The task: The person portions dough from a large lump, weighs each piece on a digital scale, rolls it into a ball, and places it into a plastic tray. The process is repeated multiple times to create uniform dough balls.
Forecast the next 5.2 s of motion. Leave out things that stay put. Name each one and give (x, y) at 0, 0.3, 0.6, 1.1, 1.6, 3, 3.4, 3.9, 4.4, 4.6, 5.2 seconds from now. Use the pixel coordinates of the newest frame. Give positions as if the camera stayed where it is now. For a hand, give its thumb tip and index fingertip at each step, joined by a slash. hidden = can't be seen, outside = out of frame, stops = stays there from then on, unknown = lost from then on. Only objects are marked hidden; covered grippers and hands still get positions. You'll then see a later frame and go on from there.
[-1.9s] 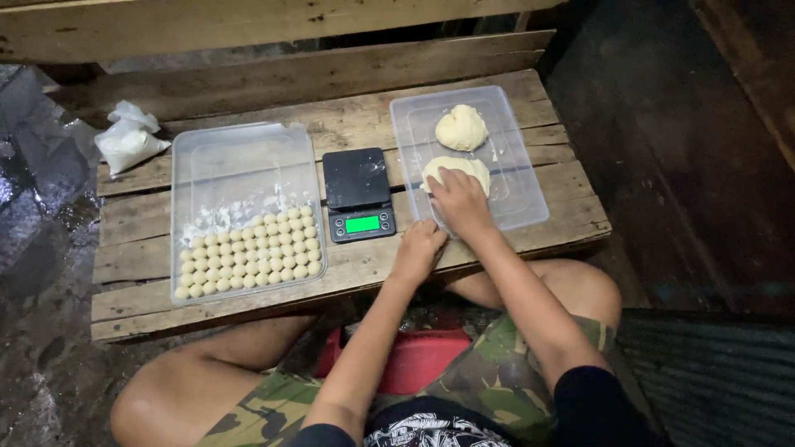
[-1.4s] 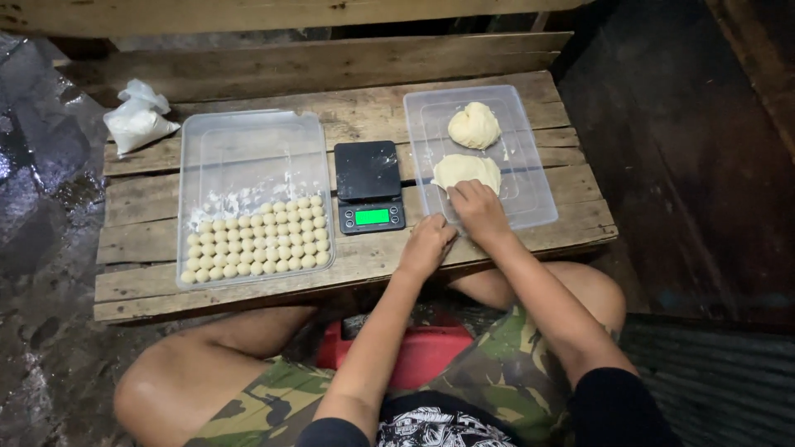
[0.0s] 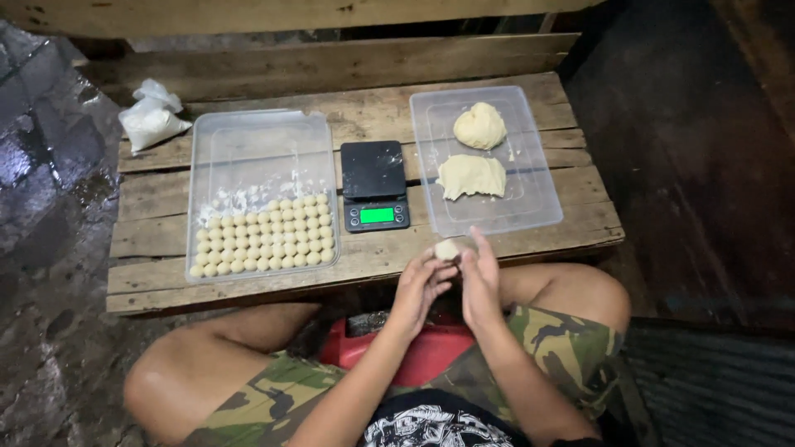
small dough piece: (446, 250) (402, 277) (398, 277) (412, 265) (375, 181) stops
left hand: (435, 262)/(440, 255) (398, 279)/(402, 276) (395, 276)/(392, 275) (390, 271)/(385, 263) (410, 298)/(411, 281) (422, 325)/(419, 312) stops
right hand: (467, 252)/(476, 227) (426, 277)/(424, 247) (405, 283)/(409, 266) (420, 269)/(419, 270) (371, 184)/(375, 183) (448, 207)/(443, 196) (445, 191)/(446, 190) (454, 189)/(458, 194) (460, 175)/(463, 176) (459, 174)/(460, 177) (380, 173)/(378, 172)

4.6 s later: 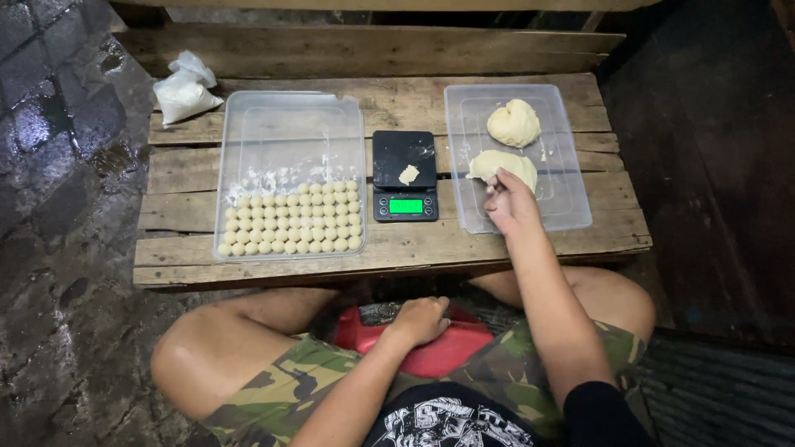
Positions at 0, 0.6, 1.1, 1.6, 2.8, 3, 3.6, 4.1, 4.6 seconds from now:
right hand: (496, 171)/(498, 173) (417, 164)/(414, 162) (416, 165)/(418, 163) (422, 162)/(419, 162) (496, 220)/(509, 208) (494, 220)/(510, 207) (497, 216)/(505, 203) (476, 183)/(479, 177) (487, 178)/(492, 184)

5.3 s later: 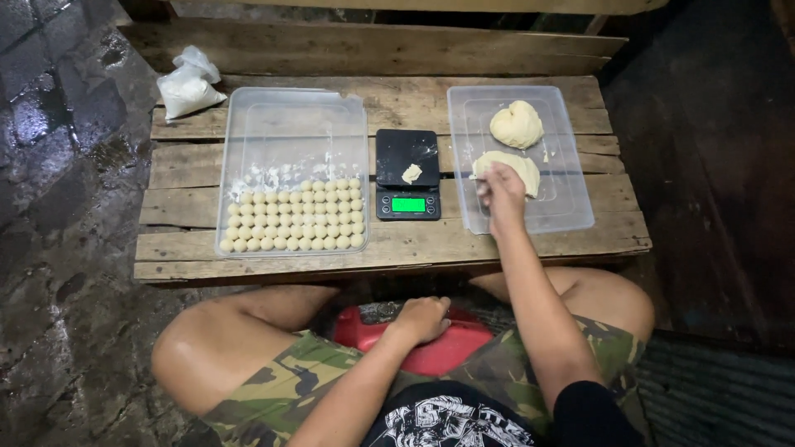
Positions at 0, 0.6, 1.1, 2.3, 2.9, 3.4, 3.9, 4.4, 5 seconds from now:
right hand: (489, 173)/(488, 170) (415, 174)/(417, 173) (503, 207)/(500, 200) (498, 204)/(498, 212) (489, 204)/(495, 210) (485, 197)/(494, 188) (488, 183)/(494, 187) (505, 170)/(501, 174) (407, 194)/(409, 169)

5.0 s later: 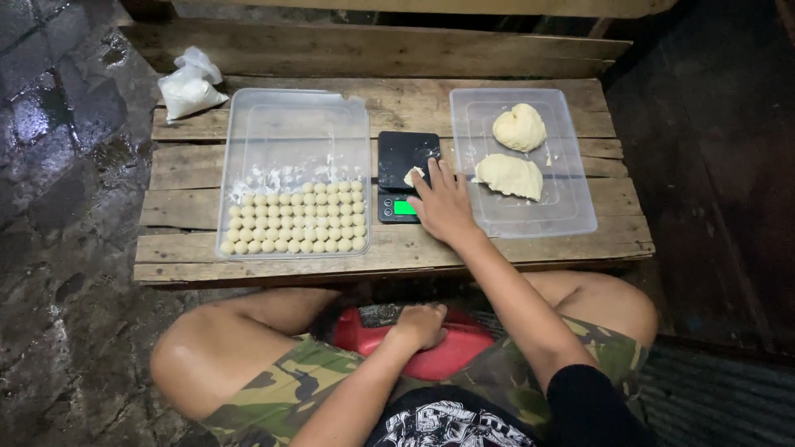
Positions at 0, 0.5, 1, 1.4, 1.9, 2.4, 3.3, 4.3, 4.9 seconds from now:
left hand: (445, 330)/(442, 311) (443, 330)/(441, 311) (445, 332)/(441, 311) (445, 331)/(439, 313) (445, 332)/(441, 312) (445, 331)/(441, 311) (449, 277)/(466, 286) (436, 322)/(462, 266) (460, 367)/(471, 315)
right hand: (409, 198)/(412, 173) (437, 156)/(442, 152) (490, 205)/(494, 192) (486, 206)/(492, 195) (453, 191)/(458, 174) (407, 189)/(408, 172) (460, 335)/(476, 304) (466, 341)/(476, 288) (469, 357)/(481, 292)

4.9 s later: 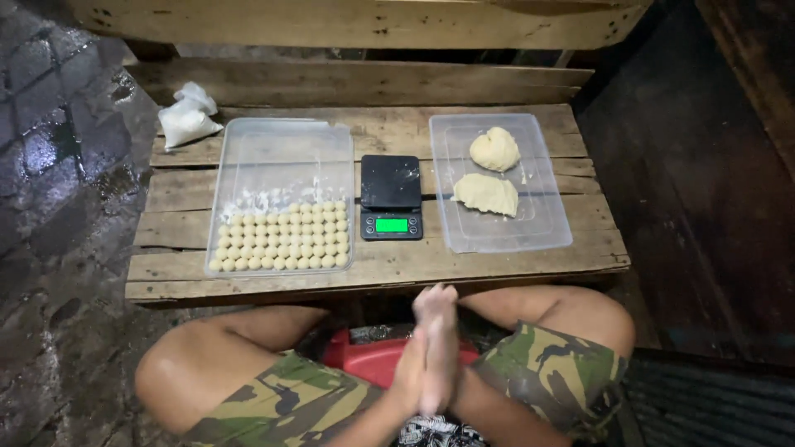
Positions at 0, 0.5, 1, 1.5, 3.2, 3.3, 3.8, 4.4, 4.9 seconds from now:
small dough piece: hidden (418, 349) (415, 339) (412, 330) hidden hidden hidden hidden hidden
left hand: (418, 364)/(430, 315) (414, 318)/(434, 282) (412, 354)/(418, 309) (407, 325)/(411, 296) (396, 299)/(413, 296) (397, 300)/(408, 298) (301, 241)/(303, 247) (277, 195)/(271, 199) (275, 206)/(277, 204)
right hand: (431, 356)/(439, 293) (427, 376)/(444, 302) (422, 349)/(432, 295) (413, 334)/(420, 285) (397, 339)/(399, 288) (388, 362)/(381, 306) (424, 311)/(435, 263) (413, 300)/(419, 263) (410, 298)/(418, 263)

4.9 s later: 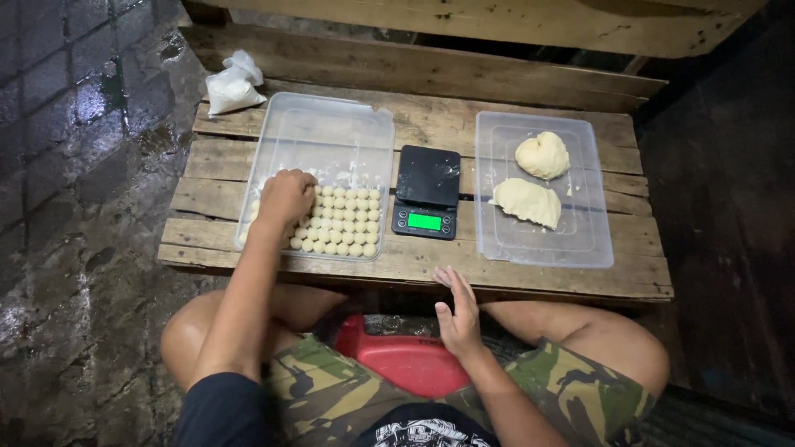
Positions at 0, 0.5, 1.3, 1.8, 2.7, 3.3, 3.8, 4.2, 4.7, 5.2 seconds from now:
small dough piece: hidden hidden hidden hidden (544, 231) (526, 255) (429, 282) (435, 279) (447, 216) (452, 191)
left hand: (310, 189)/(312, 187) (348, 210)/(329, 182) (520, 265)/(509, 258) (523, 261)/(511, 258) (525, 261)/(512, 256) (507, 282)/(499, 271) (433, 287)/(429, 281) (431, 280)/(430, 274) (437, 285)/(431, 271) (442, 294)/(442, 279)
right hand: (438, 303)/(450, 268) (445, 304)/(458, 269) (547, 228)/(554, 211) (544, 232)/(555, 216) (544, 234)/(544, 230) (529, 262)/(545, 243) (438, 296)/(450, 267) (444, 285)/(444, 280) (450, 220)/(454, 218) (454, 194)/(460, 192)

